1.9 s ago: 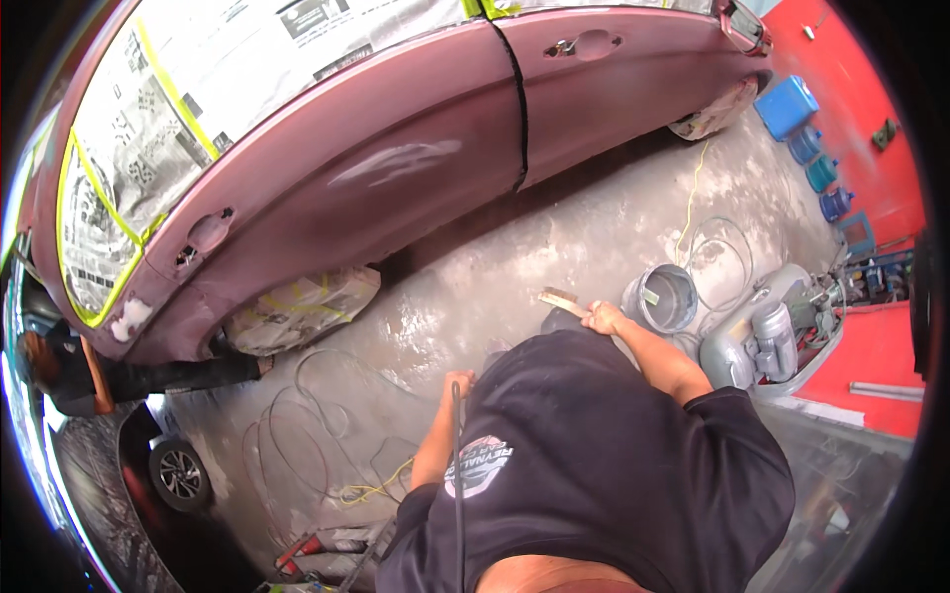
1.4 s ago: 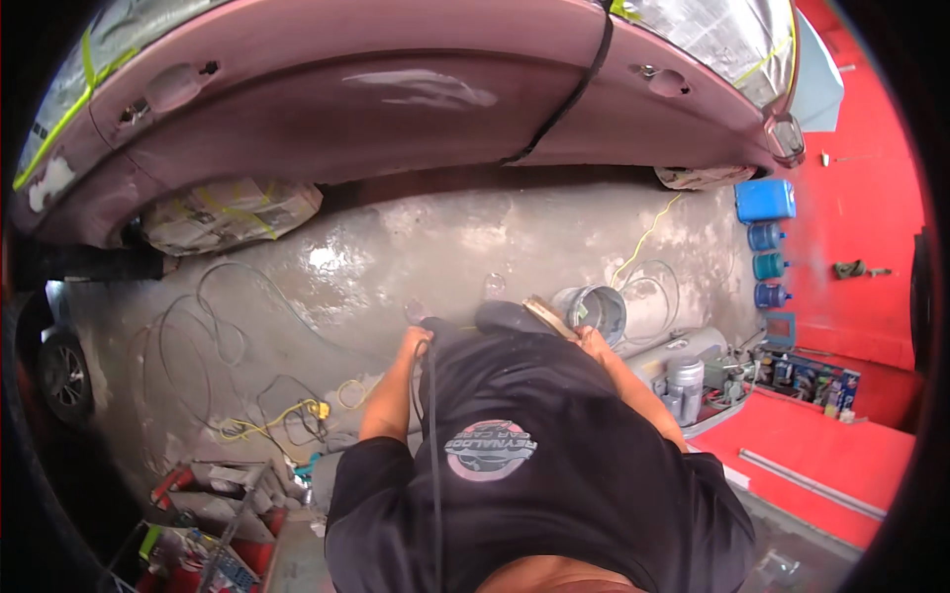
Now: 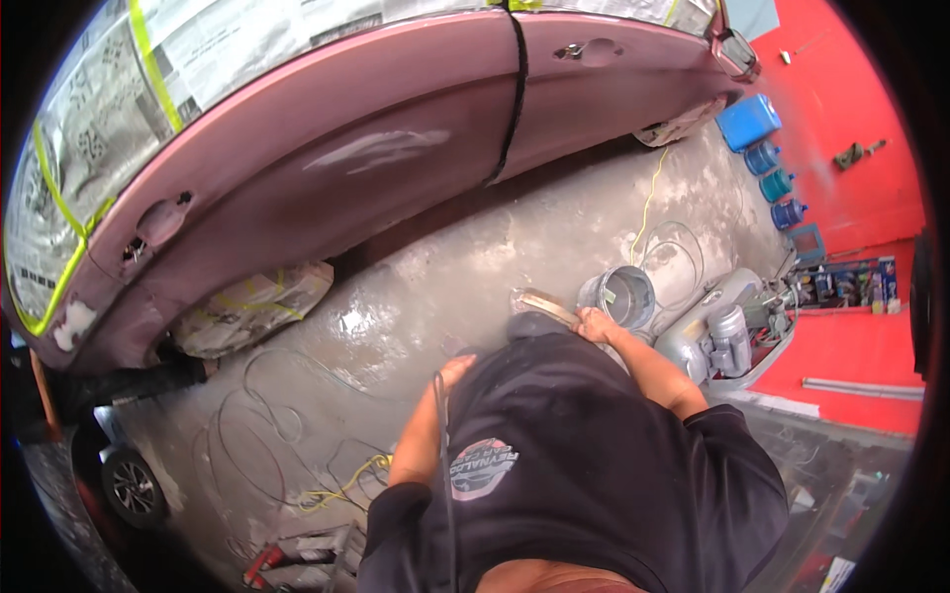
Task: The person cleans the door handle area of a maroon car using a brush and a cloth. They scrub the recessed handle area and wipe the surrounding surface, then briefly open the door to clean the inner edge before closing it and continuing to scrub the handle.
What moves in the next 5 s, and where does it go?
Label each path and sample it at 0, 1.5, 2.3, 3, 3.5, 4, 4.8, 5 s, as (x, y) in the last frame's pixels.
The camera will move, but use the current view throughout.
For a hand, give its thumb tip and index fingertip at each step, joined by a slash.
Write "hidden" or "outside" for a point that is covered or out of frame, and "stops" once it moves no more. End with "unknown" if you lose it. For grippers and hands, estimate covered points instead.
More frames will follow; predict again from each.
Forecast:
wooden scrub brush: (548, 308) (523, 243) (455, 275) (415, 365) (406, 319) (438, 323) (439, 312) (434, 311)
left hand: (476, 354)/(482, 358) (497, 299)/(493, 303) (475, 280)/(470, 284) (433, 362)/(430, 370) (419, 328)/(416, 337) (457, 332)/(456, 340) (452, 322)/(453, 330) (449, 324)/(449, 330)
right hand: (570, 327)/(576, 315) (551, 268)/(548, 273) (566, 64)/(563, 56) (566, 60)/(562, 56) (575, 57)/(572, 52) (559, 58)/(559, 64) (561, 63)/(553, 72) (560, 63)/(555, 74)

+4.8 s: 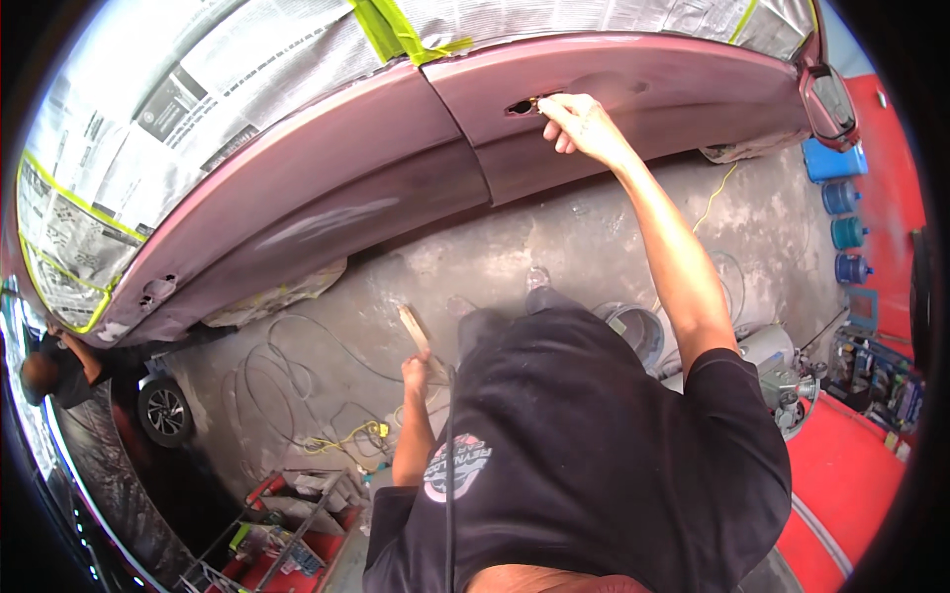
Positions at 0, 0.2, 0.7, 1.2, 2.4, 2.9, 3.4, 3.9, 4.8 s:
right hand: (542, 106)/(539, 113) (545, 104)/(543, 113) (549, 103)/(548, 109) (545, 107)/(545, 105) (558, 107)/(555, 101) (544, 109)/(549, 102) stops

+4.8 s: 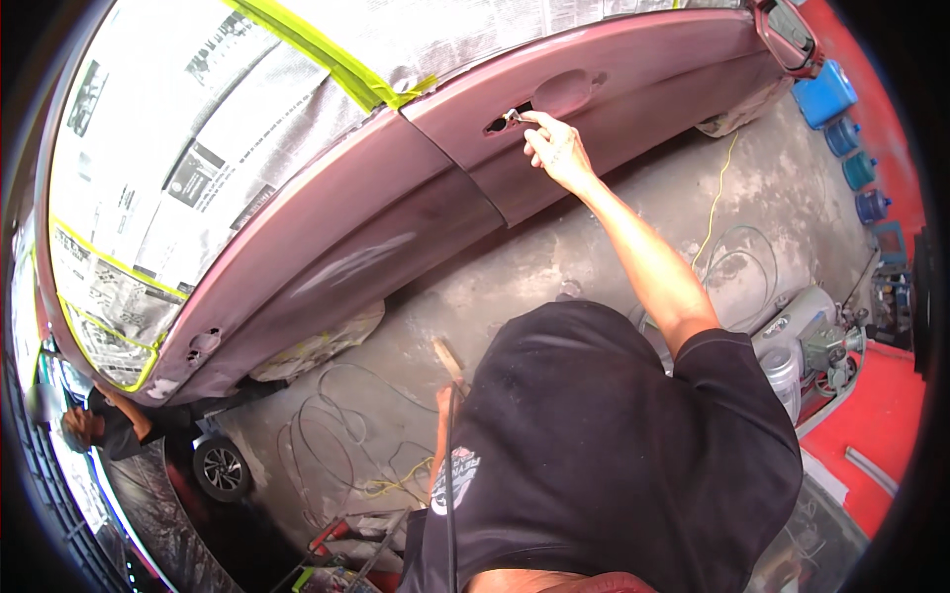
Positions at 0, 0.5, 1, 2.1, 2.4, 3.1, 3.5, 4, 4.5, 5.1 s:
right hand: (528, 134)/(524, 117) (527, 117)/(524, 109) (530, 117)/(523, 111) (527, 115)/(526, 110) (528, 117)/(529, 110) (510, 120)/(526, 116) stops

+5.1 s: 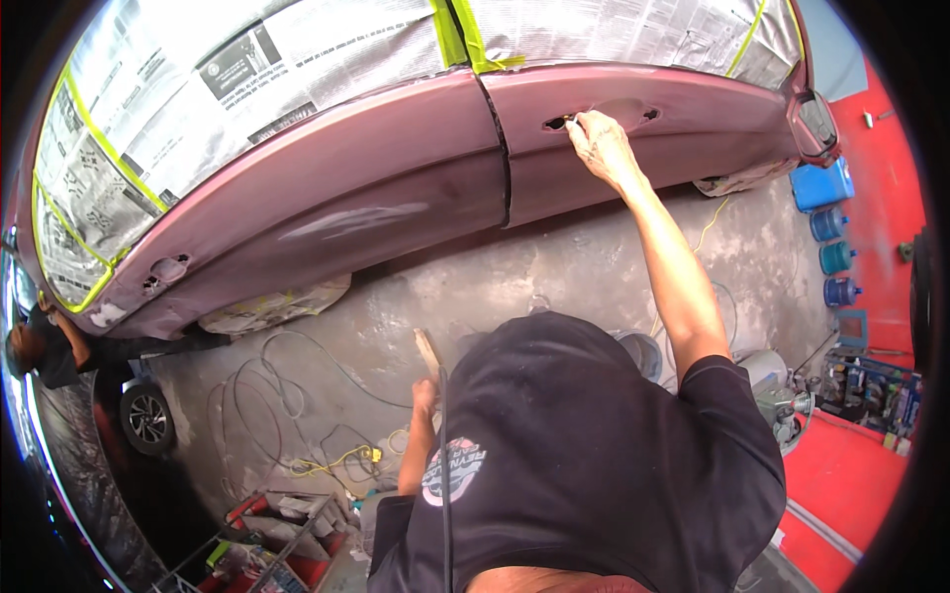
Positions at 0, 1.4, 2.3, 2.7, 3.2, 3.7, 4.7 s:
wooden scrub brush: (429, 356) (421, 355) (414, 379) (415, 373) (421, 361) (411, 352) (421, 356)
left hand: (435, 375)/(439, 377) (428, 369)/(431, 376) (422, 398)/(425, 401) (418, 391)/(422, 394) (423, 381)/(429, 387) (413, 372)/(417, 376) (422, 378)/(425, 381)
right hand: (570, 124)/(579, 127) (580, 128)/(588, 130) (530, 226)/(527, 212) (566, 125)/(574, 128) (581, 126)/(578, 123) (590, 129)/(586, 130) (582, 120)/(594, 115)

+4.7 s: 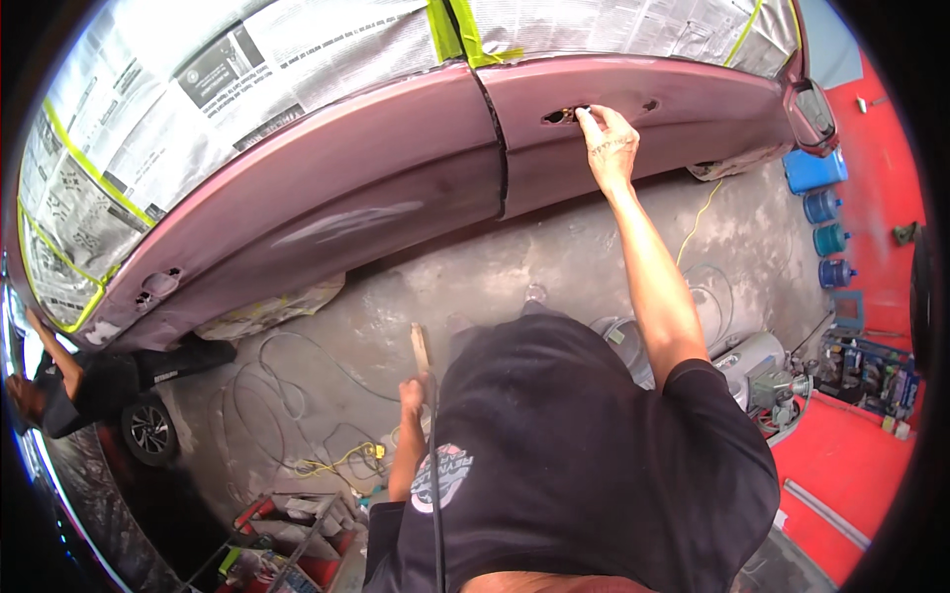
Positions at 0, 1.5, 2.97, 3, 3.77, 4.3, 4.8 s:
wooden scrub brush: (420, 353) (410, 348) (396, 358) (395, 355) (390, 345) (392, 351) (392, 289)
left hand: (423, 375)/(425, 377) (410, 367)/(412, 368) (399, 377)/(402, 380) (398, 376)/(402, 379) (393, 369)/(393, 370) (390, 376)/(388, 376) (405, 327)/(397, 320)
right hand: (579, 112)/(591, 107) (579, 111)/(583, 122) (573, 114)/(570, 115) stops

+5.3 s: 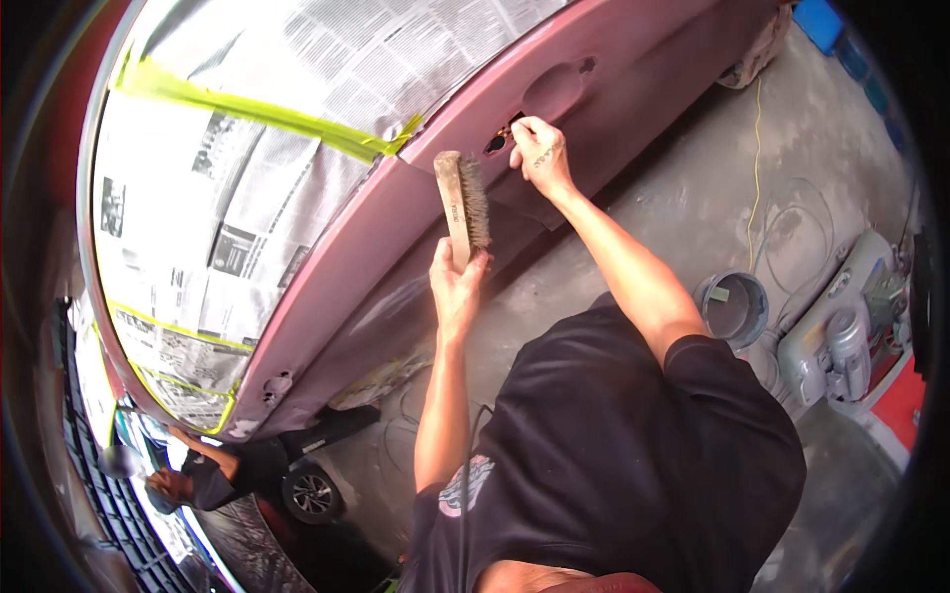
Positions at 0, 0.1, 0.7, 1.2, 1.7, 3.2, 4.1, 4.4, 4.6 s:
wooden scrub brush: (462, 208) (463, 214) (451, 270) (463, 258) (462, 275) (459, 262) (519, 218) (558, 234) (576, 280)
maroon front car door: (594, 104) (594, 104) (594, 104) (594, 104) (594, 104) (594, 104) (631, 112) (636, 82) (659, 105)
left hand: (484, 253)/(476, 242) (485, 257)/(478, 245) (476, 305)/(471, 295) (488, 295)/(482, 286) (487, 308)/(480, 300) (483, 298)/(477, 290) (542, 266)/(533, 234) (569, 289)/(553, 239) (580, 322)/(575, 300)
right hand: (515, 126)/(511, 132) (515, 128)/(508, 132) (506, 142)/(508, 149) (508, 136)/(502, 143) (509, 128)/(505, 139) (522, 134)/(524, 145) (575, 146)/(573, 166) (599, 143)/(609, 170) (652, 140)/(652, 178)

